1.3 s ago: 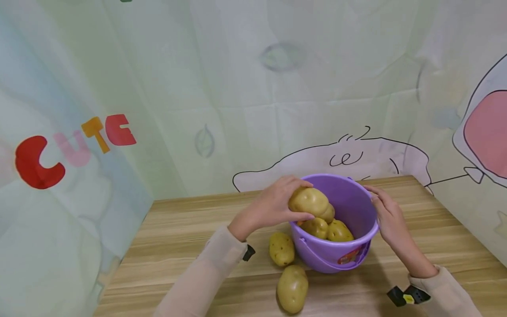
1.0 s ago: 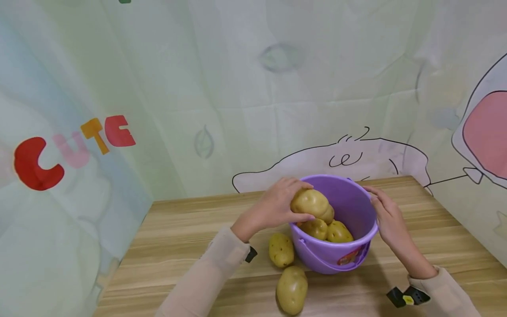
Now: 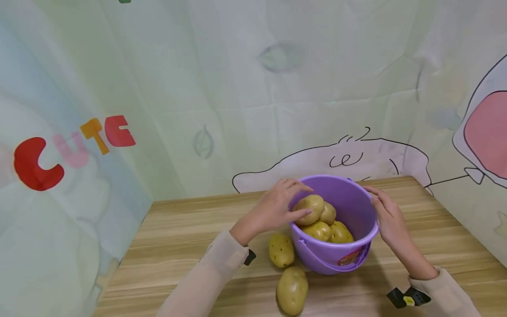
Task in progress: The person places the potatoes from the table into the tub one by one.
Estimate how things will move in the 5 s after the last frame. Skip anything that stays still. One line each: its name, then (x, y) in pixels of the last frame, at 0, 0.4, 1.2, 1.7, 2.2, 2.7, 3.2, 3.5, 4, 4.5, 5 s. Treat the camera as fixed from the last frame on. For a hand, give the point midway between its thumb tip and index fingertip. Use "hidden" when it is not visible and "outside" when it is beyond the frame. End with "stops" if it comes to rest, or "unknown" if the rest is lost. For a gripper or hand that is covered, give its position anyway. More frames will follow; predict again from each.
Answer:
left hand: (301, 200) (292, 200) (271, 201) (269, 214) (275, 228) (280, 237) (282, 242) (283, 246) (282, 246) (281, 246) (277, 244)

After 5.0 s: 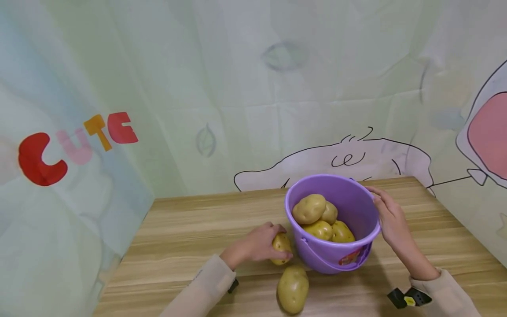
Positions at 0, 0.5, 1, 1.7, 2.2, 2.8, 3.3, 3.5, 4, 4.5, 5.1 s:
yellow potato with dark spots: (280, 248) (274, 241) (269, 231) (264, 216) (271, 207) (287, 201) (303, 203) (309, 205) (314, 213) (321, 231) (321, 231)
left hand: (278, 242) (273, 235) (267, 225) (264, 212) (271, 204) (287, 197) (303, 201) (308, 202) (313, 208) (310, 208) (299, 205)

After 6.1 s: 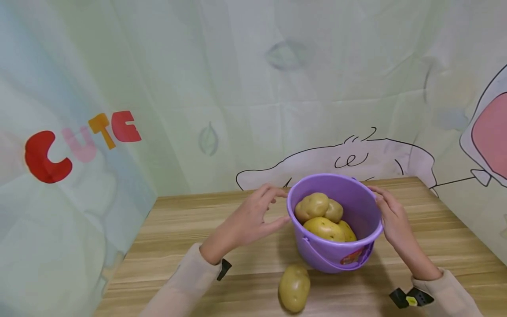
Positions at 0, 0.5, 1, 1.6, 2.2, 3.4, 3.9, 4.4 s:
smooth oval yellowish potato: (294, 288) (294, 288) (294, 288) (294, 288) (294, 288) (297, 289) (294, 287) (287, 275)
left hand: (279, 207) (273, 215) (281, 233) (288, 248) (293, 266) (296, 279) (294, 278) (287, 267)

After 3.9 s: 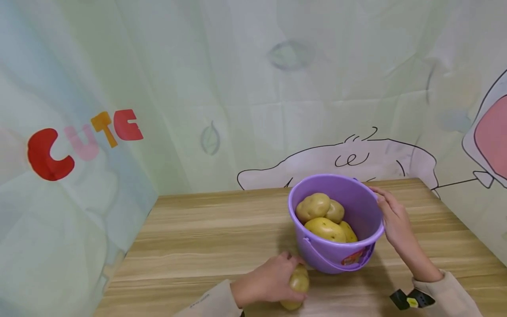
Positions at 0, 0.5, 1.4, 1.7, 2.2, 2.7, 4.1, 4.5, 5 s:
smooth oval yellowish potato: (295, 287) (288, 275) (271, 240) (267, 231) (267, 220) (280, 206) (321, 211) (353, 232) (353, 232)
left hand: (294, 278) (287, 267) (269, 231) (265, 220) (266, 209) (279, 197) (314, 192) (311, 194) (305, 195)

